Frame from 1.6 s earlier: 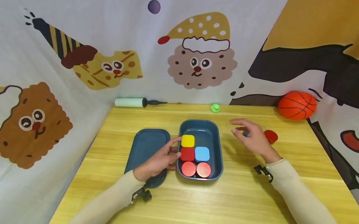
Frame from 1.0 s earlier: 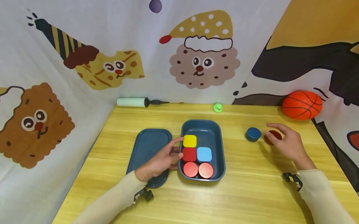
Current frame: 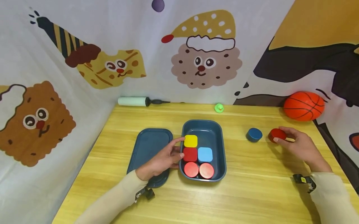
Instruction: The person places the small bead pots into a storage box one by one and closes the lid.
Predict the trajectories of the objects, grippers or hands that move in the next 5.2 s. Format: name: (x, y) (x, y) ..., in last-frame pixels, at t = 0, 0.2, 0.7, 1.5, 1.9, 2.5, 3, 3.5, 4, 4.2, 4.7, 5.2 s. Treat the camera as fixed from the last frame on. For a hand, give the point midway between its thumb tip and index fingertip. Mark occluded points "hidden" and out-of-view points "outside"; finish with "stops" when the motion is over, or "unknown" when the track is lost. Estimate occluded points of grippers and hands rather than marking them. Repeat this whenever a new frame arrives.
red round bead pot: (277, 136) (278, 132) (261, 125) (227, 126) (214, 130) (203, 138) (203, 141) stops
right hand: (278, 133) (280, 130) (263, 122) (227, 125) (213, 131) (203, 139) (203, 142) (209, 133) (235, 121) (244, 119) (257, 122) (256, 131)

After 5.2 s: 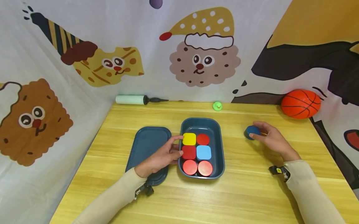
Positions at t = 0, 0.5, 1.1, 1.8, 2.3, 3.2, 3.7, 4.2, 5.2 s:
dark blue round bead pot: (252, 133) (252, 131) (242, 122) (217, 117) (204, 121) (198, 128) (198, 128) (203, 128) (203, 128)
left hand: (184, 145) (184, 146) (184, 145) (184, 145) (184, 145) (184, 145) (184, 145) (188, 143) (147, 141)
right hand: (253, 129) (253, 128) (243, 119) (218, 116) (203, 121) (198, 130) (200, 128) (201, 129) (161, 133)

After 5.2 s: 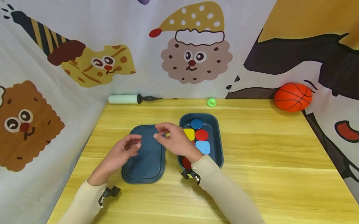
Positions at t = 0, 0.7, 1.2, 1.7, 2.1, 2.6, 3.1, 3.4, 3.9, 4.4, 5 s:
dark blue storage box lid: (145, 154) (145, 154) (142, 149) (139, 141) (152, 137) (172, 138) (193, 118) (199, 106) (197, 115) (198, 130) (199, 142)
left hand: (141, 141) (129, 147) (124, 146) (119, 144) (131, 141) (149, 142) (169, 128) (173, 117) (175, 110) (177, 114) (180, 123)
right hand: (155, 132) (157, 140) (162, 139) (160, 134) (174, 128) (196, 117) (219, 103) (227, 98) (225, 115) (224, 131) (220, 143)

